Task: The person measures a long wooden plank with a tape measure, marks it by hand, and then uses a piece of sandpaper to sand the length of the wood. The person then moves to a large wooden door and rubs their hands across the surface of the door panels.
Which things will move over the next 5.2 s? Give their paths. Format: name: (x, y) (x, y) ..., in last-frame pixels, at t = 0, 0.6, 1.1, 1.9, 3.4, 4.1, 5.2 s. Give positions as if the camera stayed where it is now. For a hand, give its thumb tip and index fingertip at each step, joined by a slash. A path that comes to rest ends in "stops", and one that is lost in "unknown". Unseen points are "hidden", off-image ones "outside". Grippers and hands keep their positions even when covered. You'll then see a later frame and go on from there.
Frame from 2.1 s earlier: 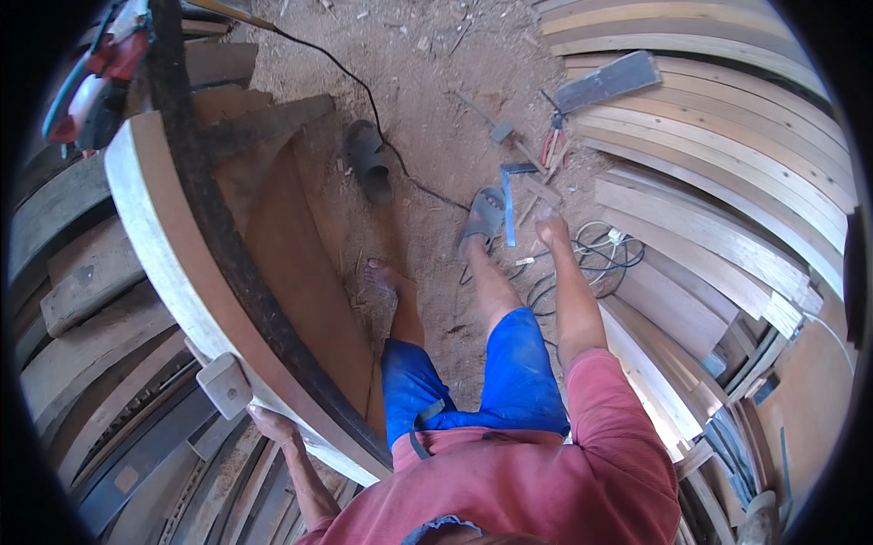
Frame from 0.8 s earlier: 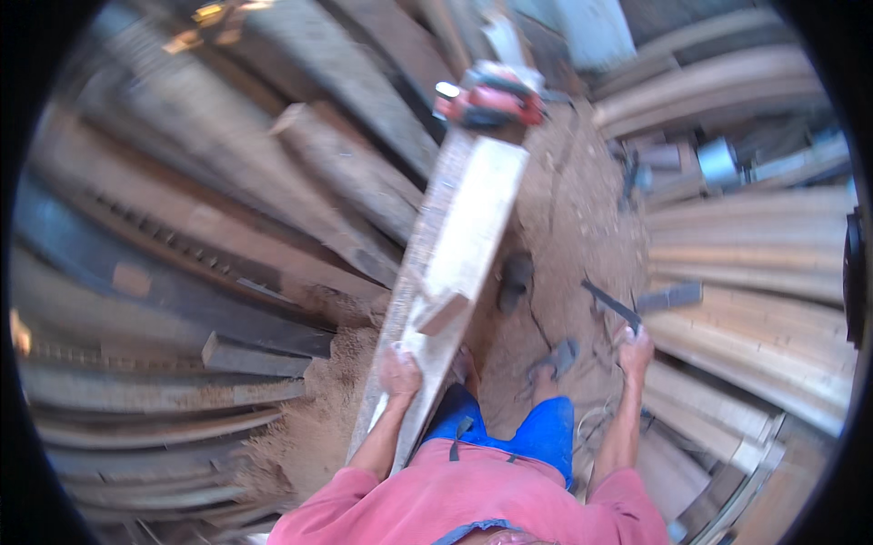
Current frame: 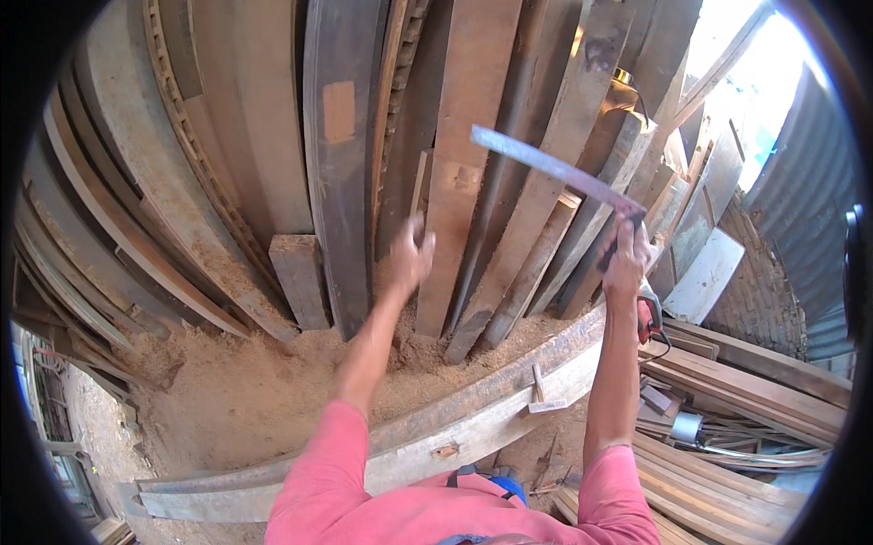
metal try square with dark handle: (580, 181) (541, 118) (540, 120) (597, 481) (509, 507) stops
wooden marking gauge: (544, 399) (544, 399) (544, 399) (544, 399) (537, 398) (514, 456) (387, 539)
left hand: (431, 236)/(418, 216) (442, 113)/(434, 99) (444, 117)/(434, 101) (456, 421)/(454, 403) (394, 445)/(375, 433) (406, 452)/(393, 437) (409, 518)/(420, 500)
right hand: (629, 218)/(618, 214) (588, 148)/(580, 149) (586, 148)/(579, 149) (623, 478)/(613, 480) (530, 395)/(561, 384) (523, 451)/(530, 442) (405, 533)/(397, 522)

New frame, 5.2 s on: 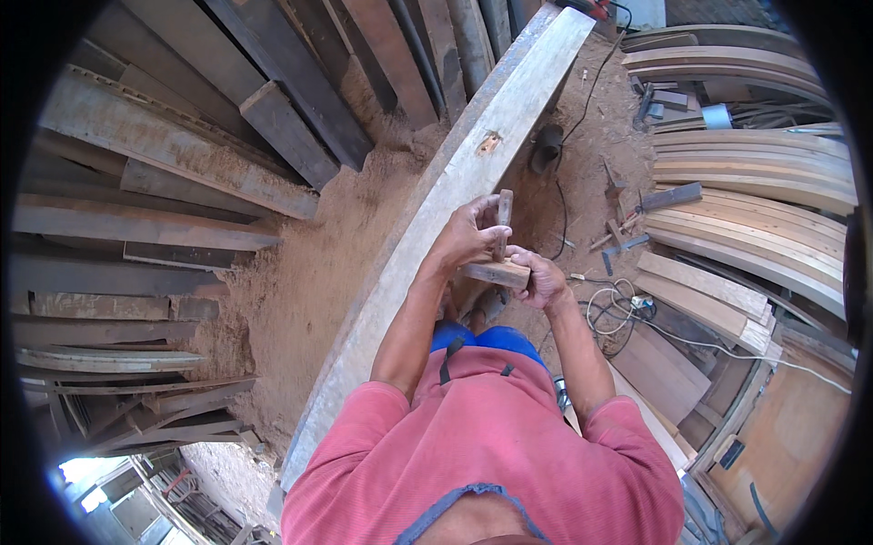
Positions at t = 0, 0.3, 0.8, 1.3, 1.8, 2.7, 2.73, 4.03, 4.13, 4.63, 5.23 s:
wooden marking gauge: (499, 266) (493, 276) (473, 294) (493, 221) (496, 189) (511, 152) (516, 147) (480, 206) (493, 178) (462, 227) (463, 202)
left hand: (504, 225)/(502, 202) (495, 235)/(496, 225) (472, 252)/(473, 258) (414, 276)/(397, 251) (418, 283)/(399, 261) (416, 291)/(395, 265) (416, 291)/(394, 266) (420, 287)/(397, 262) (420, 287)/(397, 262) (419, 281)/(397, 260) (388, 310)/(373, 291)
right hand: (515, 255)/(500, 252) (512, 268)/(496, 266) (480, 286)/(470, 282) (473, 233)/(492, 226) (478, 191)/(498, 190) (496, 152)/(520, 154) (500, 145)/(524, 148) (460, 205)/(480, 202) (473, 183)/(494, 179) (448, 224)/(477, 224) (455, 210)/(478, 206)

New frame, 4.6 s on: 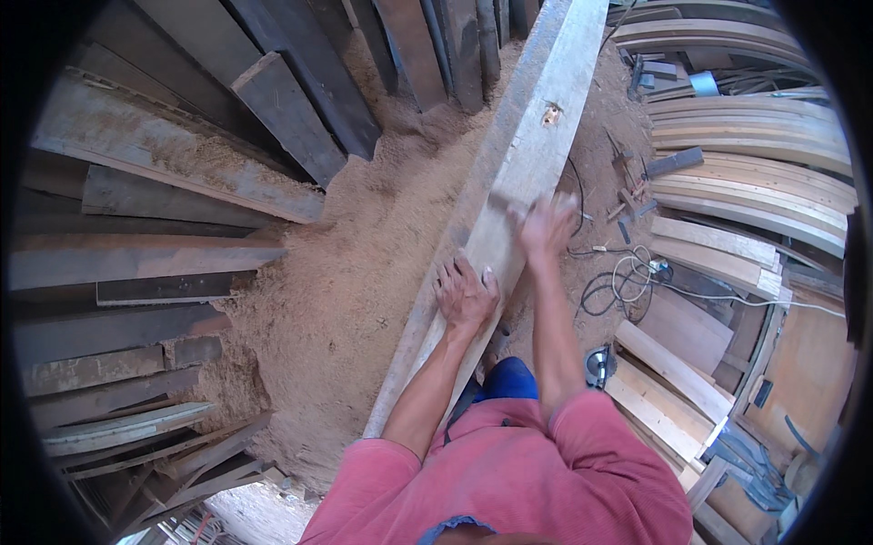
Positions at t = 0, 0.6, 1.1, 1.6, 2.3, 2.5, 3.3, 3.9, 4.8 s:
wooden marking gauge: (516, 208) (518, 186) (527, 167) (516, 166) (484, 283) (504, 235) (525, 173) (446, 352) (507, 226)
left hand: (487, 273)/(456, 254) (453, 313)/(427, 295) (408, 395)/(391, 392) (410, 397)/(395, 393) (419, 395)/(398, 388) (420, 397)/(400, 389) (414, 401)/(394, 393) (419, 389)/(400, 383) (422, 396)/(399, 387)
right hand: (515, 206)/(543, 203) (520, 189)/(541, 184) (515, 169)/(548, 160) (512, 167)/(548, 155) (486, 283)/(511, 274) (504, 243)/(528, 233) (524, 176)/(546, 165) (446, 353)/(469, 341) (504, 237)/(525, 227)

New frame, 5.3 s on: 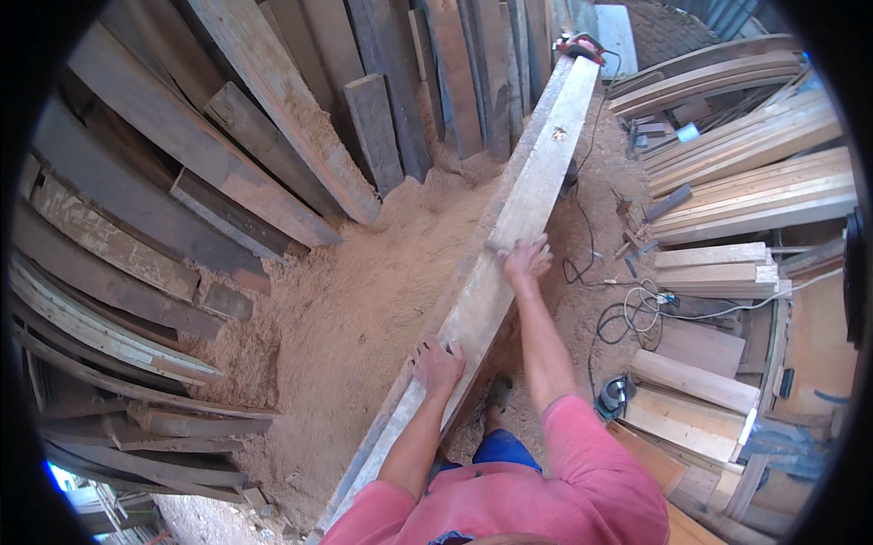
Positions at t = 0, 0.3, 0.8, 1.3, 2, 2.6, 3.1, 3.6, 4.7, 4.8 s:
wooden marking gauge: (503, 252) (468, 329) (481, 315) (508, 264) (517, 243) (468, 338) (469, 334) (481, 310) (490, 310) (489, 312)
left hand: (453, 345)/(430, 340) (445, 360)/(424, 352) (436, 376)/(420, 370) (437, 378)/(421, 373) (436, 381)/(419, 375) (436, 376)/(422, 374) (436, 375)/(421, 369) (438, 374)/(422, 369) (414, 507)/(385, 476) (418, 506)/(386, 476)
right hand: (504, 252)/(523, 244) (466, 334)/(486, 324) (480, 321)/(497, 312) (506, 270)/(525, 263) (514, 244)/(539, 242) (469, 341)/(487, 334) (471, 335)/(488, 329) (479, 310)/(505, 303) (488, 312)/(510, 298) (490, 315)/(512, 303)

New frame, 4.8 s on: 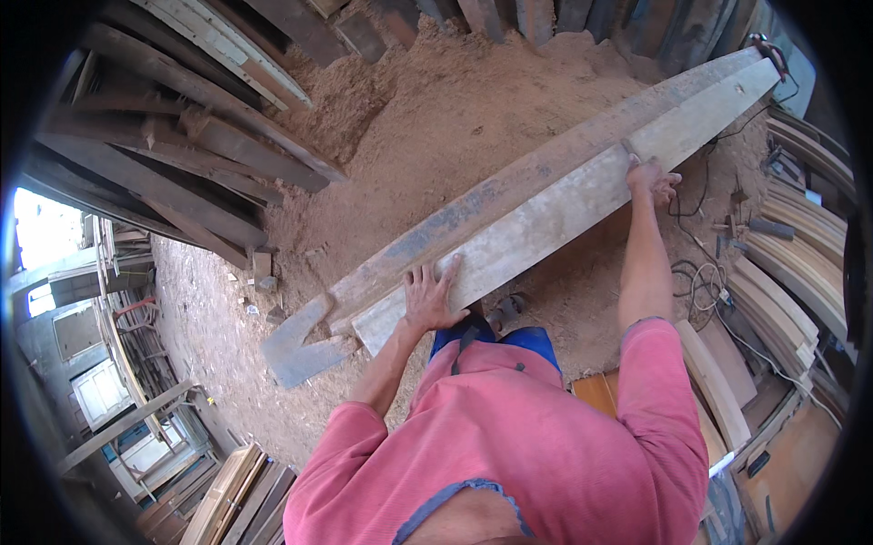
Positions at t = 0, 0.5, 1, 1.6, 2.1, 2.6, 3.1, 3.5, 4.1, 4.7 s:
wooden marking gauge: (633, 155) (634, 156) (627, 165) (513, 246) (540, 222) (596, 181) (620, 171) (576, 198) (513, 242) (406, 315)
left hand: (461, 310)/(453, 254) (445, 264)/(435, 257) (450, 262)/(439, 255) (464, 267)/(451, 255) (460, 267)/(448, 256) (456, 266)/(442, 256) (458, 273)/(443, 261) (459, 270)/(444, 252) (372, 326)/(393, 290) (383, 317)/(398, 288)
right hand: (635, 157)/(654, 162) (633, 158)/(652, 162) (626, 167)/(645, 175) (513, 245)/(537, 247) (543, 221)/(570, 222) (594, 184)/(615, 187) (618, 176)/(637, 179) (575, 198)/(599, 199) (509, 248)/(533, 250) (404, 314)/(426, 317)

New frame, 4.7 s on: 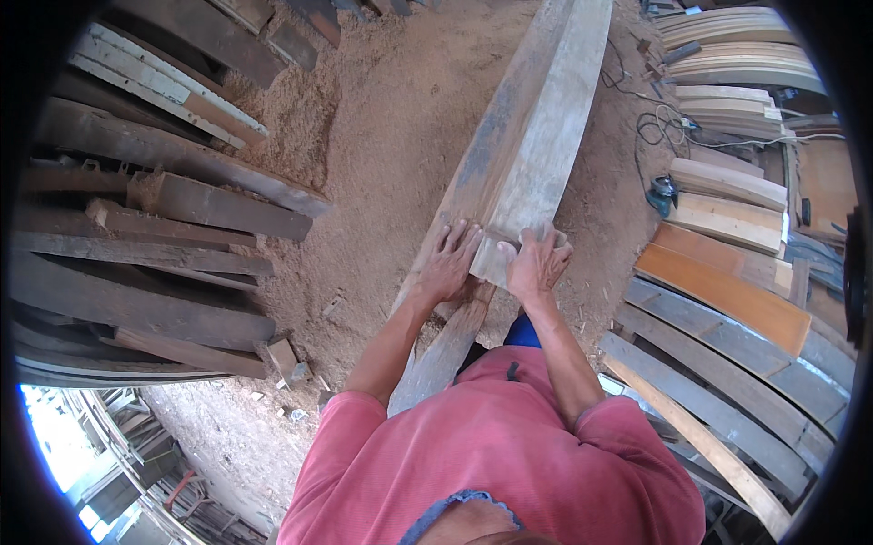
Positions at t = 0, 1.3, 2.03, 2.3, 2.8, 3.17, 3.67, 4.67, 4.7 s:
wooden marking gauge: (509, 243) (499, 271) (502, 256) (521, 229) (522, 200) (530, 171) (551, 122) (618, 222) (618, 222)
right hand: (508, 241)/(528, 230) (496, 269)/(522, 257) (508, 249)/(532, 238) (520, 231)/(540, 220) (523, 202)/(541, 189) (532, 174)/(549, 168) (554, 122)/(569, 116) (613, 215)/(613, 227) (612, 215)/(613, 226)

